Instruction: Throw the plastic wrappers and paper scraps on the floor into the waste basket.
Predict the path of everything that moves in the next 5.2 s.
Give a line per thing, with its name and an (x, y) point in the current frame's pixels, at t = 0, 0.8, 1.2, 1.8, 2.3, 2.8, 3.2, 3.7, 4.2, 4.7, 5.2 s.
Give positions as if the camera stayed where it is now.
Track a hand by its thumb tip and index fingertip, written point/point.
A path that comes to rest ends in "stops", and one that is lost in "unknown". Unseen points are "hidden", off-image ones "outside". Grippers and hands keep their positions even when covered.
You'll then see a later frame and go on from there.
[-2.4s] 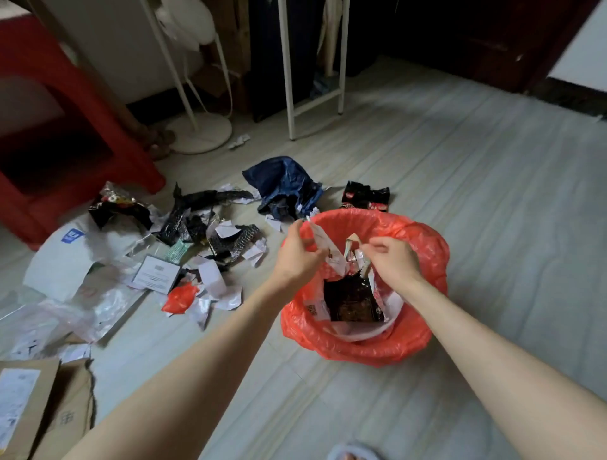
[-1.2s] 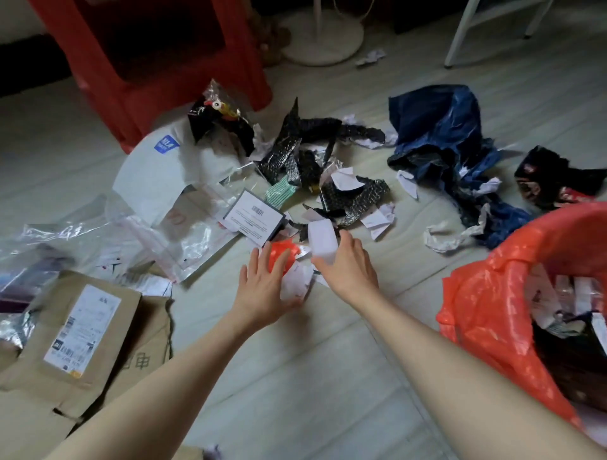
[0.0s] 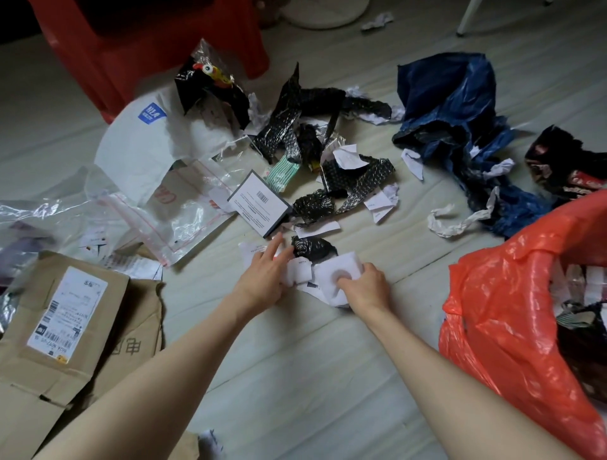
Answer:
red wrapper with paper scraps: (270, 261) (271, 267) (256, 272) (265, 277) (423, 168) (573, 309) (529, 324) stops
small white plastic tub: (336, 278) (341, 286) (336, 283) (326, 262) outside outside outside outside outside outside outside
left hand: (280, 281)/(291, 242) (274, 286)/(289, 254) (271, 282)/(273, 253) (259, 271)/(256, 269) (460, 137)/(459, 161) outside/(597, 347) (566, 313)/(547, 225) (557, 301)/(521, 233) (433, 347)/(394, 274) (127, 347)/(149, 262) (260, 247)/(255, 194)
right hand: (343, 278)/(356, 271) (342, 274)/(360, 272) (336, 274)/(354, 267) (328, 250)/(349, 239) outside outside (601, 338)/outside (540, 340)/(541, 291) outside (313, 329)/(321, 190) (305, 270)/(303, 199)

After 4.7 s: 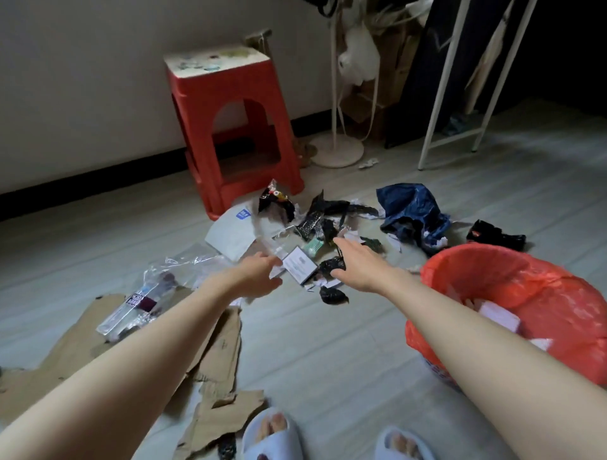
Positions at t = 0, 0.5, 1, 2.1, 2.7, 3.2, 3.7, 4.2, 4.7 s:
black-edged white card: (300, 265) (300, 265) (302, 273) (354, 207) (481, 228) (436, 283) (406, 267) (451, 280) (460, 330)
black bubble wrap strip: (356, 257) (356, 257) (350, 254) (407, 197) (552, 207) (488, 280) (498, 303) (498, 310) (489, 322)
left hand: (281, 277)/(281, 260) (301, 286)/(300, 257) (315, 291)/(309, 262) (329, 199)/(343, 190) (458, 210)/(471, 199) (419, 265)/(428, 260) (388, 253)/(399, 244) (447, 265)/(447, 245) (450, 307)/(449, 313)
right hand: (332, 270)/(334, 238) (327, 300)/(326, 261) (331, 282)/(326, 272) (424, 155)/(427, 169) outside/(583, 173) (500, 334)/(502, 301) (451, 280)/(456, 274) (540, 314)/(524, 301) (501, 324)/(493, 324)

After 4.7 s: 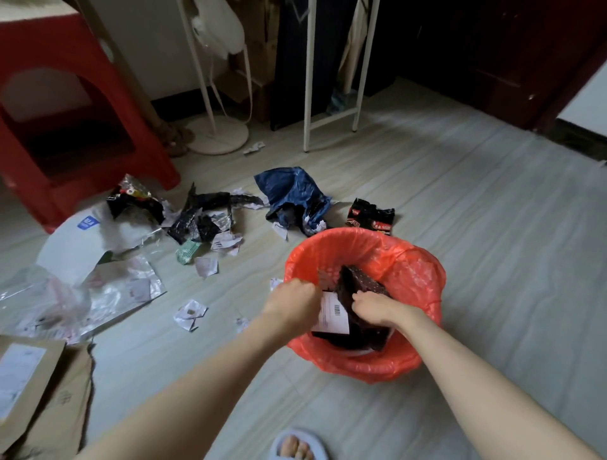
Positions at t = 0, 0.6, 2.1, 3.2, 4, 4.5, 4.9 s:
black bubble wrap strip: (362, 294) (377, 312) stops
torn white paper scraps: (207, 266) (207, 266) (209, 260) (218, 246) (199, 209) (315, 237) (332, 317)
crumpled white paper and tissue: (254, 317) (254, 317) (254, 268) (271, 259) (239, 195) (355, 266) (358, 282)
left hand: (308, 299)/(310, 304) (157, 306)/(162, 277) (209, 271)/(203, 279) (216, 263)/(229, 244) (203, 213)/(209, 219) (331, 246)/(316, 256) (333, 306)/(342, 282)
right hand: (362, 303)/(358, 301) (217, 280)/(224, 260) (254, 278)/(264, 266) (268, 262)/(271, 260) (242, 197)/(249, 200) (364, 273)/(368, 271) (355, 275)/(364, 261)

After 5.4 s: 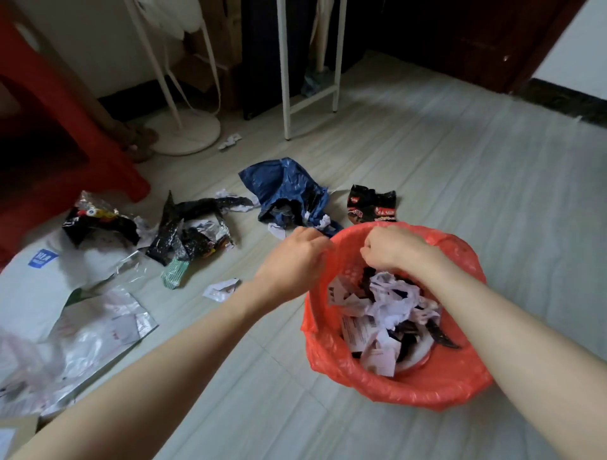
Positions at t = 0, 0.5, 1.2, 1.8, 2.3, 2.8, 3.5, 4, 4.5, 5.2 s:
black wrap with green striped wrapper: (174, 239) (174, 239) (161, 247) (172, 275) (149, 280) (202, 178) (369, 269) (357, 304) (369, 312) hidden
foil snack wrapper with paper scrap: (213, 235) (213, 235) (213, 235) (210, 290) (206, 276) (288, 188) (410, 287) (406, 296) (409, 316) hidden
left hand: (326, 250)/(331, 250) (174, 264)/(179, 248) (199, 266)/(189, 240) (179, 301)/(192, 282) (137, 301)/(152, 271) (192, 193)/(196, 153) (363, 285)/(359, 247) (359, 311)/(354, 275) (356, 307)/(358, 311) (156, 307)/(158, 283)
right hand: (365, 249)/(369, 256) (211, 253)/(218, 245) (225, 306)/(217, 284) (201, 269)/(202, 276) (207, 256)/(208, 265) (294, 157)/(303, 175) (413, 234)/(416, 253) (363, 319)/(355, 289) (386, 270)/(366, 268) (216, 252)/(211, 231)

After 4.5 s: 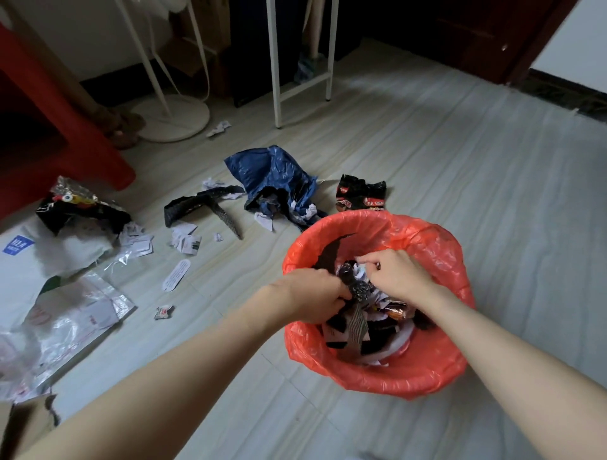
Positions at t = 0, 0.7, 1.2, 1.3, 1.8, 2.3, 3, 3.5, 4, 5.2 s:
black wrap with green striped wrapper: (353, 302) hidden hidden hidden hidden hidden hidden hidden hidden (351, 327)
bunch of white label scraps: (136, 240) (136, 240) (136, 240) (136, 240) (140, 246) (145, 254) (160, 303) (158, 320) (139, 323) (350, 262)
bunch of printed paper scraps: (184, 241) (184, 241) (184, 241) (184, 241) (176, 241) (179, 245) (189, 275) (189, 282) (191, 300) (381, 278)
left hand: (340, 297)/(343, 301) (139, 293)/(143, 269) (144, 270)/(122, 225) (145, 266)/(126, 220) (149, 258)/(141, 235) (146, 251)/(141, 243) (162, 302)/(165, 298) (154, 322)/(159, 318) (137, 320)/(141, 315) (355, 253)/(349, 254)
right hand: (373, 260)/(354, 258) (200, 238)/(196, 217) (160, 288)/(162, 241) (165, 284)/(167, 240) (162, 262)/(164, 220) (176, 256)/(173, 250) (189, 287)/(194, 291) (177, 294)/(183, 268) (185, 294)/(193, 286) (370, 242)/(383, 266)

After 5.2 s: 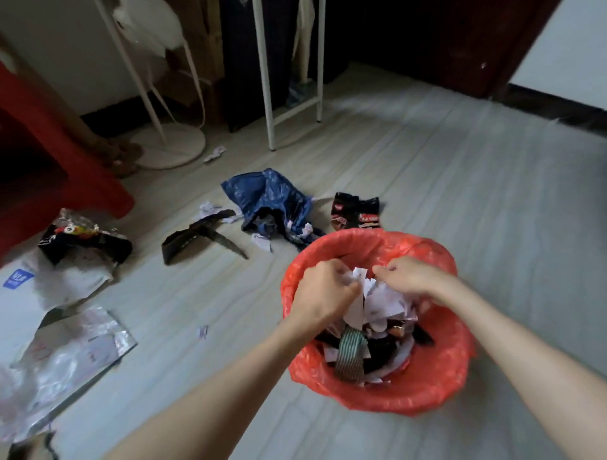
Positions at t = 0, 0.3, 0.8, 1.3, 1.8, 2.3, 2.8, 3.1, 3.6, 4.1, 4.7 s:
bunch of printed paper scraps: (384, 299) (384, 342) stops
tiny paper scrap: (203, 331) (203, 331) (203, 331) (203, 331) (199, 341) (160, 330) (165, 295) (169, 269) (176, 216) (350, 187) hidden
clear zip bag with pink lettering: (71, 360) (71, 360) (71, 360) (71, 360) (74, 367) (122, 363) (119, 368) (145, 354) (174, 259) (343, 225) (348, 297)
left hand: (357, 276)/(352, 277) (363, 282)/(358, 262) (235, 248)/(242, 241) (132, 369)/(134, 351) (140, 351)/(124, 328) (137, 372)/(146, 367) (131, 400)/(139, 383) (130, 385)/(124, 380) (118, 257)/(105, 253) (300, 218)/(300, 217) (331, 303)/(339, 288)
right hand: (372, 264)/(385, 287) (386, 244)/(387, 277) (257, 244)/(257, 239) (199, 324)/(207, 305) (196, 335)/(203, 332) (162, 340)/(162, 334) (151, 338)/(148, 337) (161, 323)/(165, 329) (170, 214)/(164, 214) (341, 180)/(336, 176) (354, 318)/(354, 335)

